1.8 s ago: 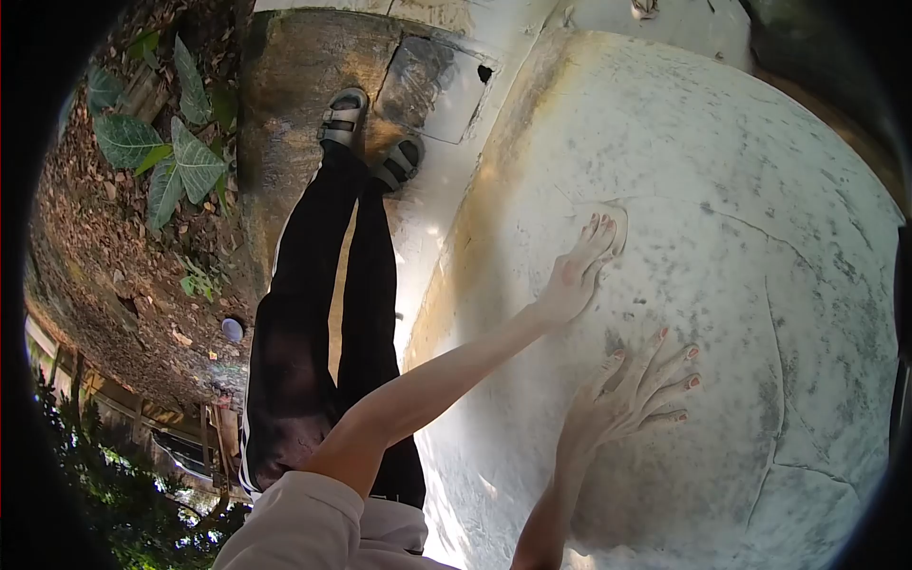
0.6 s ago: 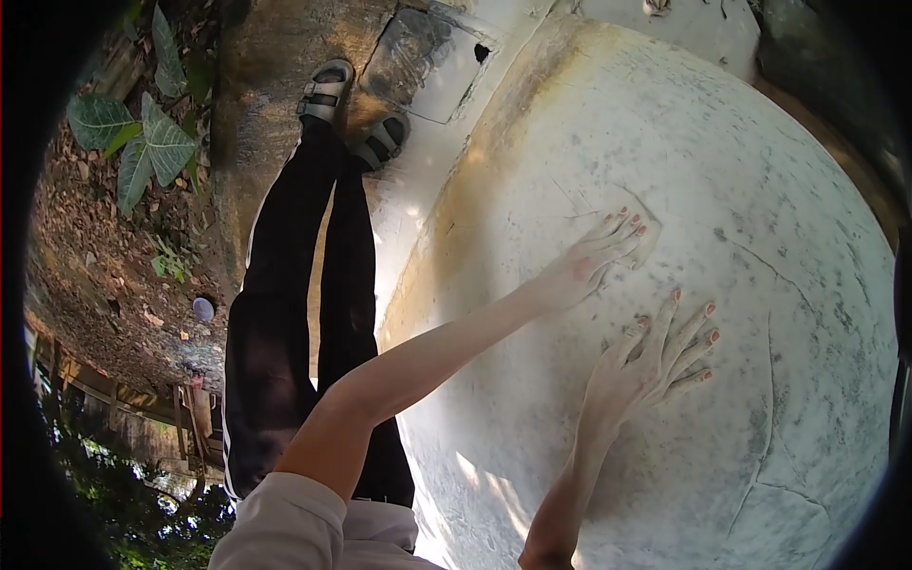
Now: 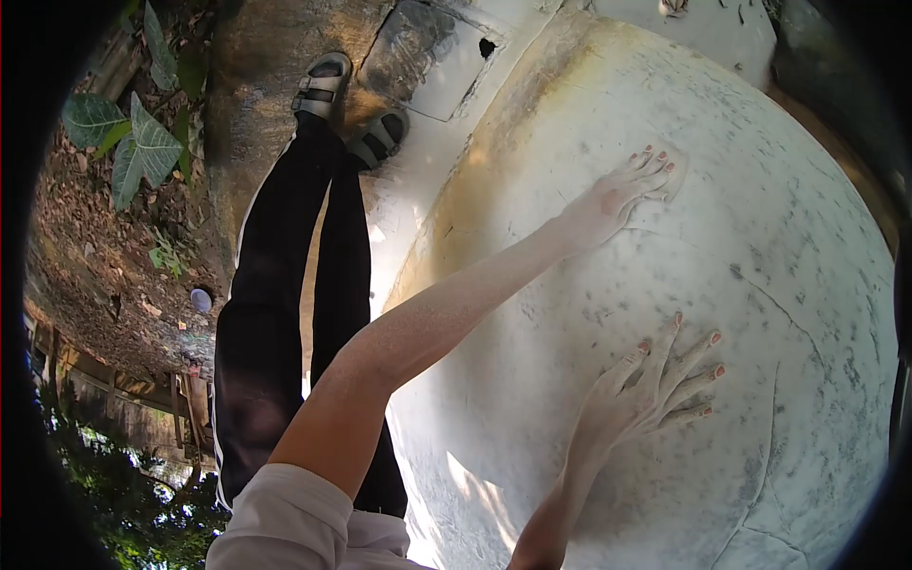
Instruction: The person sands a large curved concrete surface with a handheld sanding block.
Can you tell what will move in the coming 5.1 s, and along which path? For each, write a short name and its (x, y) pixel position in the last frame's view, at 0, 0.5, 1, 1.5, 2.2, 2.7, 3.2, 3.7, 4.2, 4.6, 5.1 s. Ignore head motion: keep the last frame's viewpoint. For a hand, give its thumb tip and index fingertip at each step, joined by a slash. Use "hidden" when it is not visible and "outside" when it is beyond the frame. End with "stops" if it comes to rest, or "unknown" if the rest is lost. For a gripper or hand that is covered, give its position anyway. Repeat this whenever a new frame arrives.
dusty white sanding pad: (661, 174) (612, 161) (556, 197) (537, 216) (537, 195) (535, 202) (582, 106) (605, 69) (551, 138) (554, 162) (579, 91)
left hand: (630, 203)/(664, 179) (594, 185)/(620, 160) (544, 223)/(565, 200) (524, 241)/(548, 215) (525, 220)/(545, 198) (535, 218)/(551, 197) (575, 129)/(590, 110) (597, 93)/(610, 80) (544, 161)/(559, 140) (545, 187)/(558, 164) (575, 111)/(585, 94)

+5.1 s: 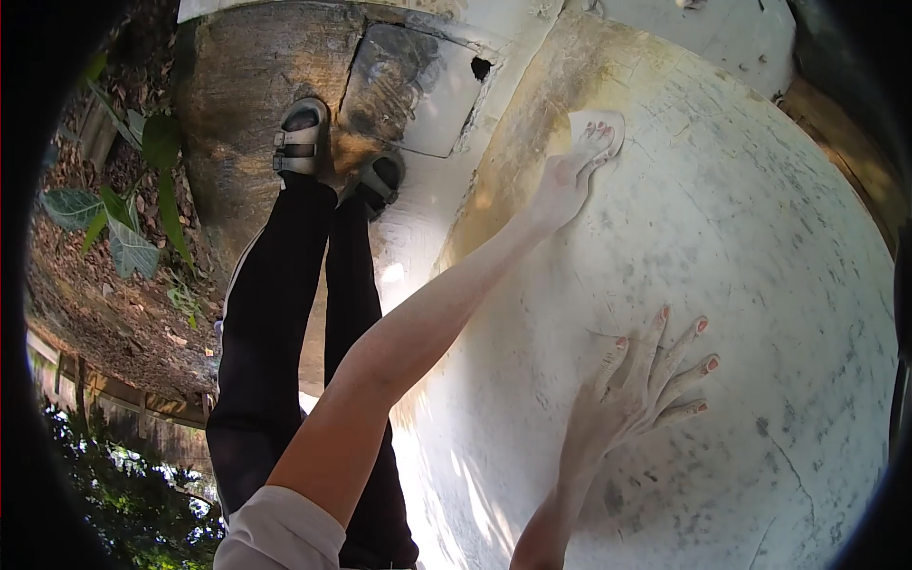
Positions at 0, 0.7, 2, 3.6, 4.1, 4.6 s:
dusty white sanding pad: (597, 134) (584, 137) (597, 226) (629, 94) (593, 172) (585, 188)
left hand: (593, 161)/(604, 137) (571, 164)/(591, 141) (578, 261)/(608, 231) (625, 127)/(638, 110) (589, 189)/(608, 164) (577, 213)/(602, 187)
right hand: (626, 347)/(664, 315) (630, 334)/(663, 304) (620, 332)/(662, 298) (621, 335)/(661, 296) (622, 333)/(661, 297) (672, 195)/(690, 177)

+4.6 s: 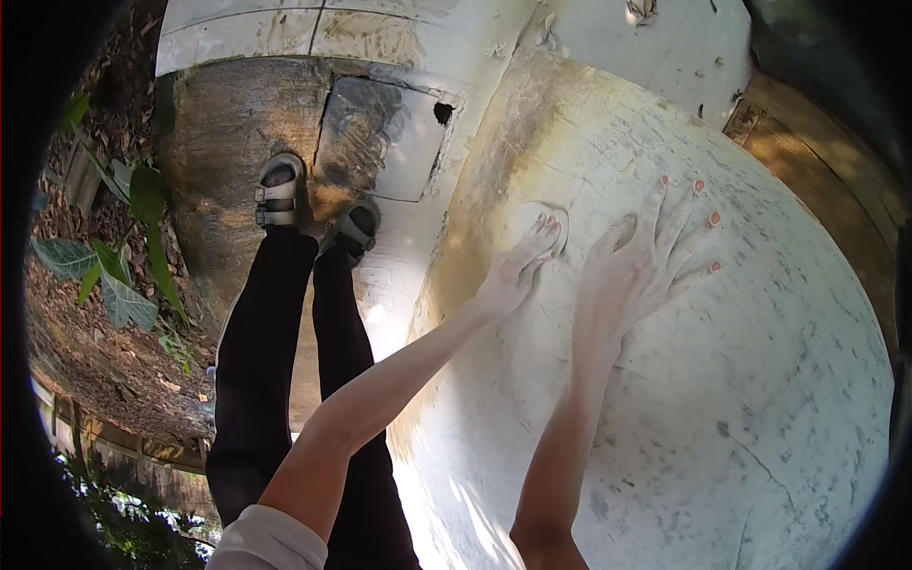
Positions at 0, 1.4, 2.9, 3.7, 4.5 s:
dusty white sanding pad: (543, 228) (522, 291) (499, 257) (534, 204) (604, 108)
left hand: (538, 251)/(558, 225) (523, 306)/(536, 282) (503, 279)/(507, 257) (533, 226)/(541, 201) (611, 140)/(611, 123)
right hand: (616, 232)/(634, 210) (556, 333)/(574, 303) (565, 314)/(589, 279) (555, 316)/(595, 280) (605, 361)/(647, 329)

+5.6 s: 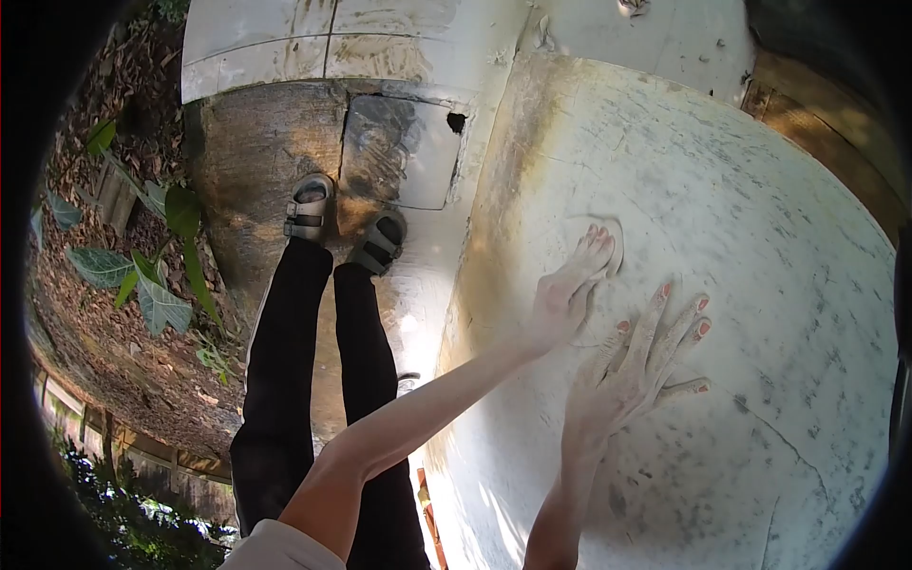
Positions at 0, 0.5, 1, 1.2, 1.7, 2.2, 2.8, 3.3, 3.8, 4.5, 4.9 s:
dusty white sanding pad: (596, 244) (553, 330) (565, 221) (544, 299) (513, 301) (539, 209) (523, 214) (496, 304) (493, 329) (497, 317) (511, 266)
left hand: (595, 266)/(610, 234) (554, 343)/(566, 312) (566, 252)/(572, 226) (540, 326)/(553, 301) (518, 321)/(521, 298) (543, 237)/(548, 212) (525, 236)/(529, 214) (497, 320)/(503, 304) (495, 341)/(502, 325) (495, 334)/(504, 318) (513, 288)/(518, 266)

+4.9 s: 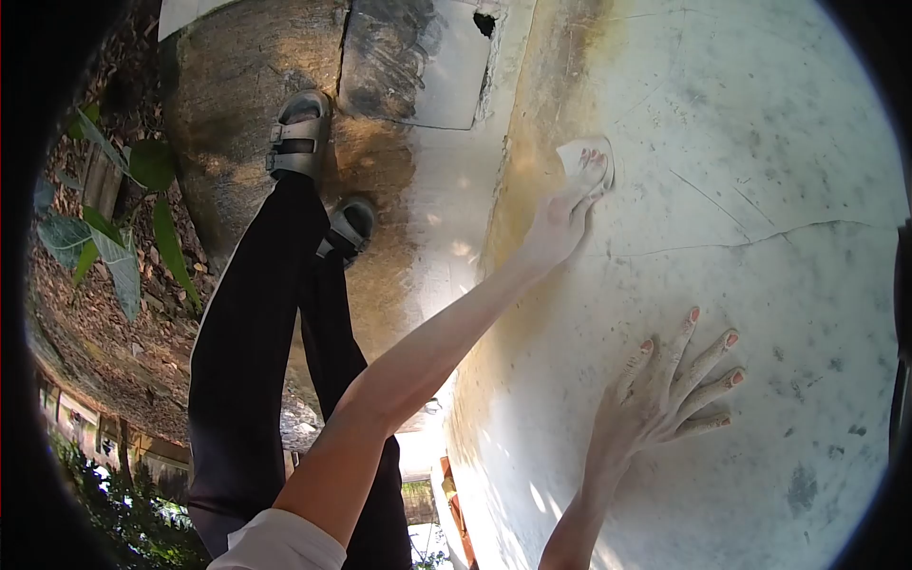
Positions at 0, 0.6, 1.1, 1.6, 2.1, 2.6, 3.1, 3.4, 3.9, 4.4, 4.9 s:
dusty white sanding pad: (587, 162) (590, 136) (586, 87) (578, 114) (578, 225) (577, 252) (591, 187) (583, 159) (576, 261) (640, 225) (649, 187)
left hand: (593, 194)/(598, 163) (597, 165)/(597, 135) (590, 120)/(591, 99) (586, 137)/(586, 120) (582, 252)/(590, 224) (584, 278)/(591, 245) (601, 223)/(602, 189) (596, 180)/(591, 158) (579, 290)/(583, 259) (647, 249)/(649, 207) (658, 223)/(650, 186)
right hand: (656, 345)/(693, 314) (652, 342)/(690, 305) (653, 344)/(690, 303) (658, 321)/(695, 279) stops

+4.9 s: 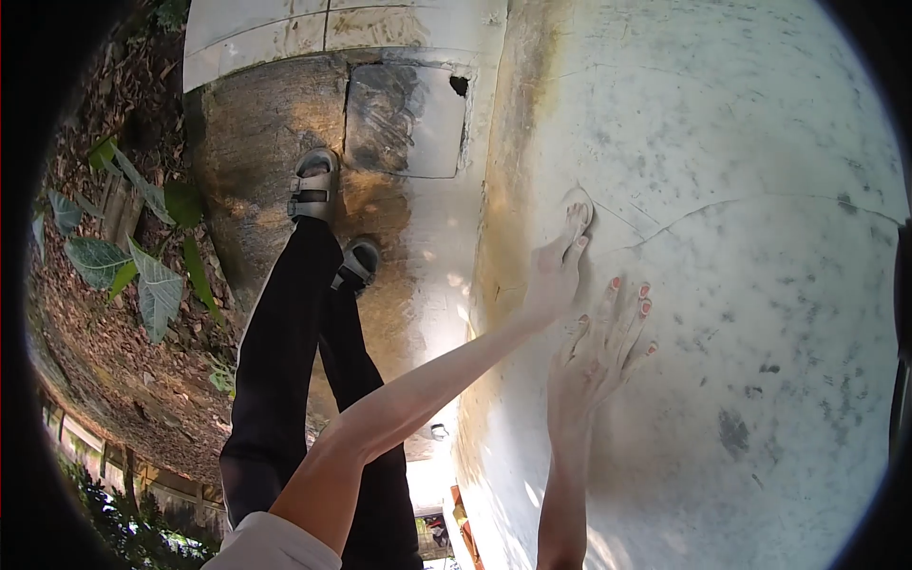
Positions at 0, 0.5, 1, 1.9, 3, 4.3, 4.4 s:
dusty white sanding pad: (576, 212) (537, 171) (527, 155) (550, 285) (807, 431) hidden hidden
left hand: (583, 238)/(579, 211) (549, 188)/(542, 177) (538, 164)/(533, 158) (556, 312)/(553, 286) (783, 472)/(804, 425) unknown
right hand: (597, 325)/(631, 290) (650, 381)/(689, 354) (645, 362)/(681, 336) (577, 361)/(608, 323) unknown

